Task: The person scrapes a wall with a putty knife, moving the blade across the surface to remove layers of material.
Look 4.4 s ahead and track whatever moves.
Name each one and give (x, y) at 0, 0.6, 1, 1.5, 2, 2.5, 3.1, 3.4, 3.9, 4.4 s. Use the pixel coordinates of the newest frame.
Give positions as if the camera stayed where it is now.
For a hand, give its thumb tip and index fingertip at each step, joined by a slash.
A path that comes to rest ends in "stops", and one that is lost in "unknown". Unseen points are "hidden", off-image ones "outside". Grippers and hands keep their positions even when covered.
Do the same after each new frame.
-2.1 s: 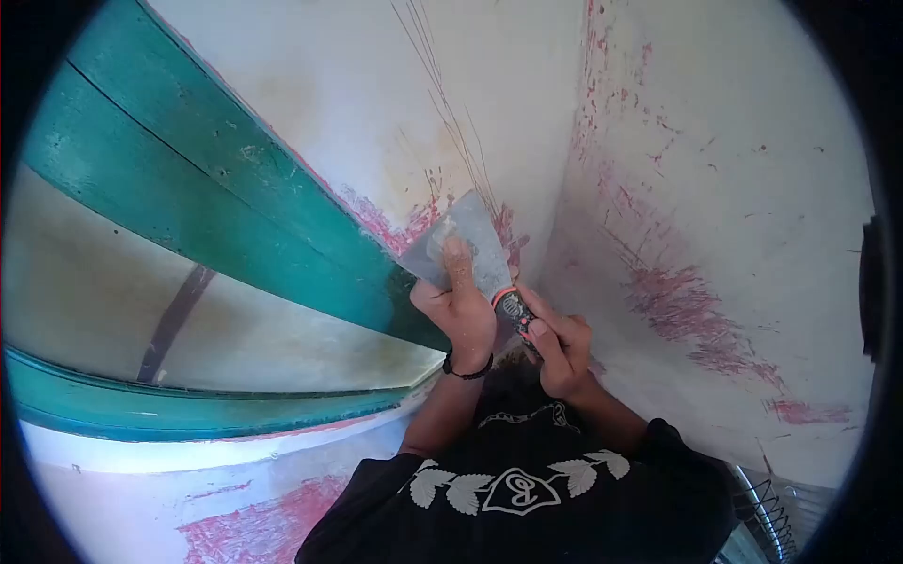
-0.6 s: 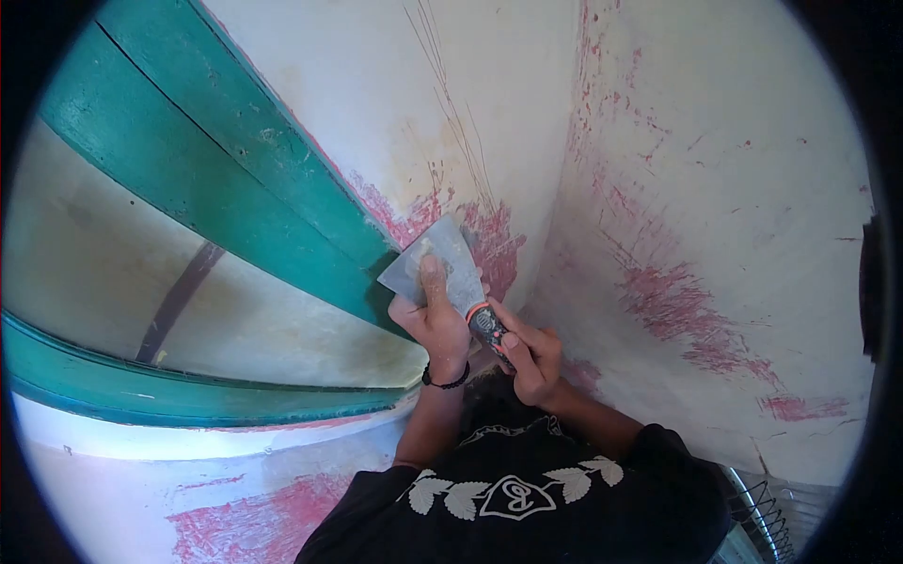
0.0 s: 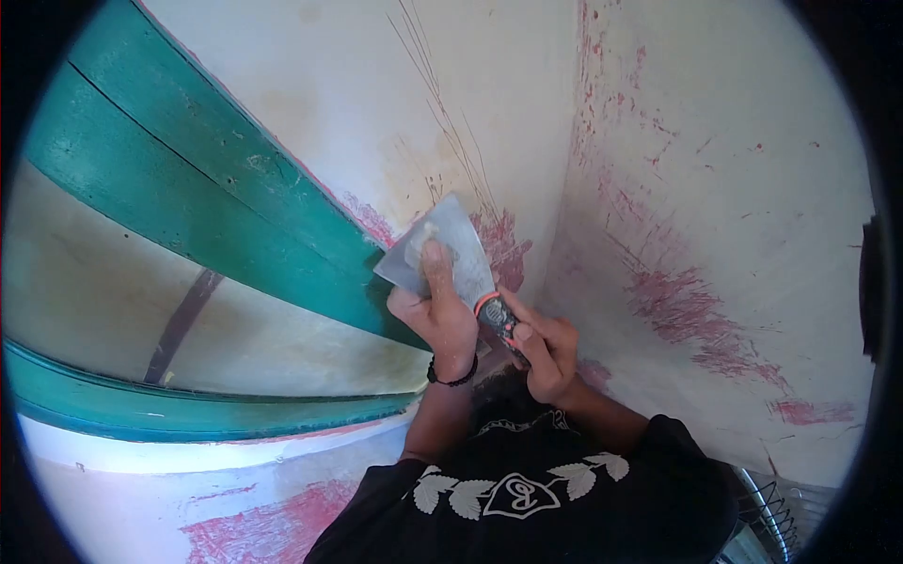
metal putty knife with black and orange handle: (461, 272) (456, 277) (453, 273) (461, 279) (487, 295) (562, 300) (585, 331) (575, 345) (535, 308) (498, 285)
left hand: (428, 251)/(440, 243) (422, 252)/(442, 248) (418, 246)/(441, 244) (433, 249)/(452, 242) (465, 279)/(480, 275) (523, 316)/(546, 319) (559, 317)/(584, 307) (561, 324)/(567, 318) (515, 295)/(518, 283) (477, 271)/(487, 263)
right hand: (525, 327)/(504, 292) (520, 330)/(498, 291) (519, 328)/(494, 288) (525, 330)/(505, 290) (543, 344)/(531, 308) (579, 343)/(584, 320) (603, 374)/(606, 346) (603, 388)/(597, 368) (578, 352)/(572, 317) (534, 332)/(527, 301)

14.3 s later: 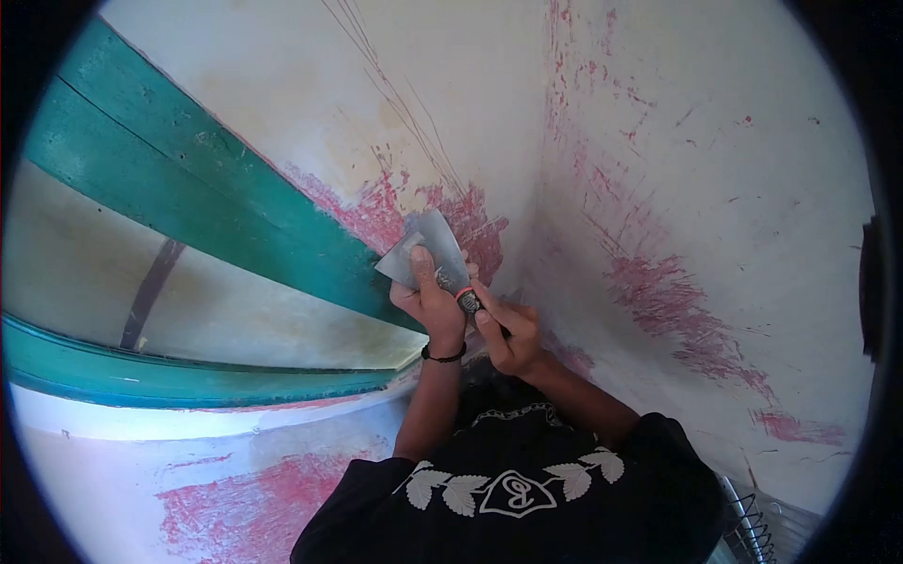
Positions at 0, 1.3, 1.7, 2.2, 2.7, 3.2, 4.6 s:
metal putty knife with black and orange handle: (446, 272) (430, 259) (436, 265) (439, 266) (449, 268) (427, 247) (443, 260)
left hand: (416, 247)/(434, 242) (394, 241)/(419, 234) (399, 248)/(421, 239) (403, 249)/(423, 240) (412, 254)/(433, 245) (391, 226)/(412, 220) (411, 238)/(435, 236)
right hand: (485, 312)/(478, 280) (478, 307)/(467, 270) (486, 305)/(472, 269) (492, 305)/(476, 270) (500, 304)/(484, 271) (483, 294)/(470, 256) (488, 304)/(477, 270)

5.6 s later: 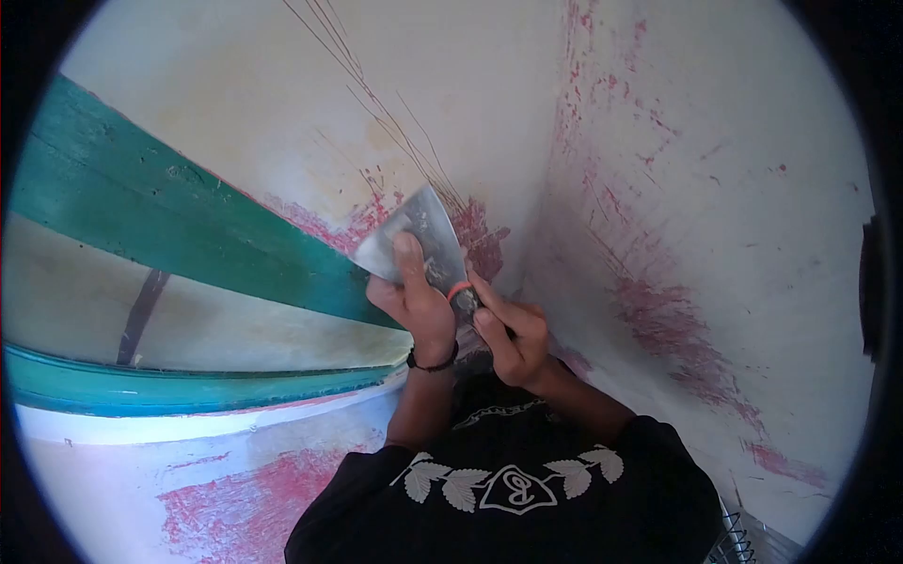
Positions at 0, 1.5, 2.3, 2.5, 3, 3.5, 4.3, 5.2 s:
metal putty knife with black and orange handle: (437, 262) (447, 268) (455, 273) (454, 257) (460, 256) (483, 236) (487, 248) (488, 247)
left hand: (398, 238)/(416, 233) (419, 247)/(433, 239) (425, 246)/(440, 239) (430, 228)/(443, 225) (440, 226)/(450, 220) (459, 214)/(471, 209) (465, 219)/(485, 223) (468, 219)/(482, 222)
right hand: (486, 317)/(476, 277) (498, 326)/(488, 289) (503, 329)/(494, 291) (498, 319)/(491, 279) (509, 314)/(498, 279) (514, 303)/(519, 263) (519, 305)/(522, 269) (521, 307)/(521, 263)

